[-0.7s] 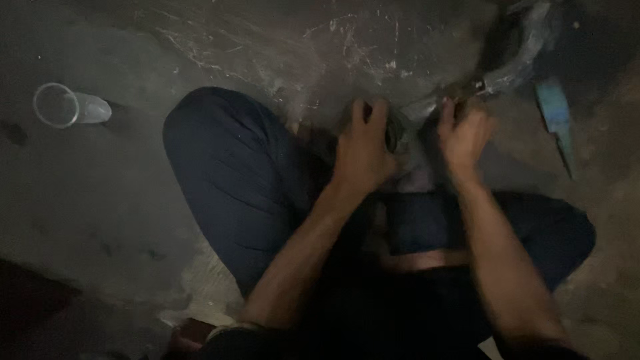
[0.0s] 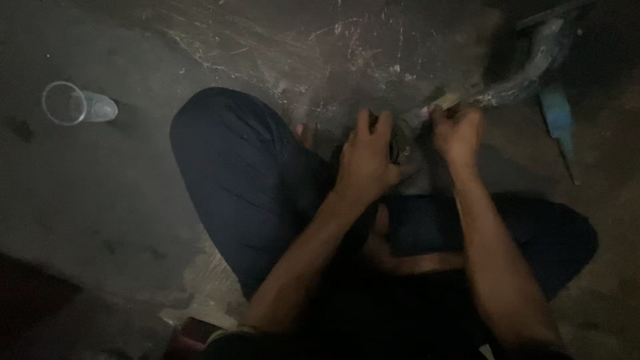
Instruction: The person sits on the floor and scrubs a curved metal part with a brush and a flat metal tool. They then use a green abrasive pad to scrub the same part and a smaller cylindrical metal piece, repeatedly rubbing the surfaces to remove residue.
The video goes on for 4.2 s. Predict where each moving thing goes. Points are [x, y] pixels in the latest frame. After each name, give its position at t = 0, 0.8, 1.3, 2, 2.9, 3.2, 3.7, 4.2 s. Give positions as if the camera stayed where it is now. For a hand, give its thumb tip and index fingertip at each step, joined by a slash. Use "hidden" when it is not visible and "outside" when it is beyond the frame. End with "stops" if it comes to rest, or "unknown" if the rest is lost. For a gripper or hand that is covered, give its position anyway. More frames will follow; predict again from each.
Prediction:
curved metal part: [486, 98] [493, 100] [493, 105] [494, 115] [492, 115] [498, 113] hidden hidden
left hand: [409, 167]/[386, 115] [412, 172]/[389, 119] [414, 172]/[394, 118] [400, 176]/[403, 126] [390, 167]/[403, 123] [391, 174]/[392, 129] [275, 85]/[248, 21] [265, 63]/outside
right hand: [435, 109]/[440, 117] [437, 117]/[441, 119] [427, 113]/[433, 110] [442, 109]/[447, 111] [439, 109]/[444, 110] [438, 107]/[443, 107] [360, 17]/[366, 17] [347, 8]/[355, 3]

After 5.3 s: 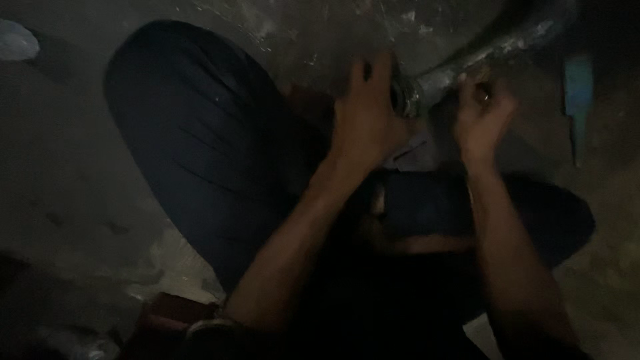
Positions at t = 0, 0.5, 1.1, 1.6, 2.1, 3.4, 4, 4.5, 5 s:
curved metal part: [474, 56] [485, 51] [484, 56] [486, 55] [491, 51] [496, 49] [503, 41] [501, 44] [504, 47]
small wooden-handled brush: [481, 86] [486, 85] [473, 91] [472, 91] [468, 94] [468, 99] [486, 88] [481, 95] [480, 100]
left hand: [423, 123]/[385, 46] [424, 118]/[386, 49] [422, 117]/[380, 52] [424, 116]/[385, 50] [421, 113]/[382, 50] [423, 107]/[378, 50] [420, 106]/[381, 54] [420, 102]/[379, 62] [421, 103]/[375, 56]
right hand: [462, 82]/[466, 87] [462, 81]/[469, 97] [453, 88]/[457, 105] [452, 85]/[460, 109] [451, 87]/[463, 104] [459, 97]/[462, 109] [463, 95]/[466, 110] [460, 100]/[466, 119] [457, 100]/[463, 118]

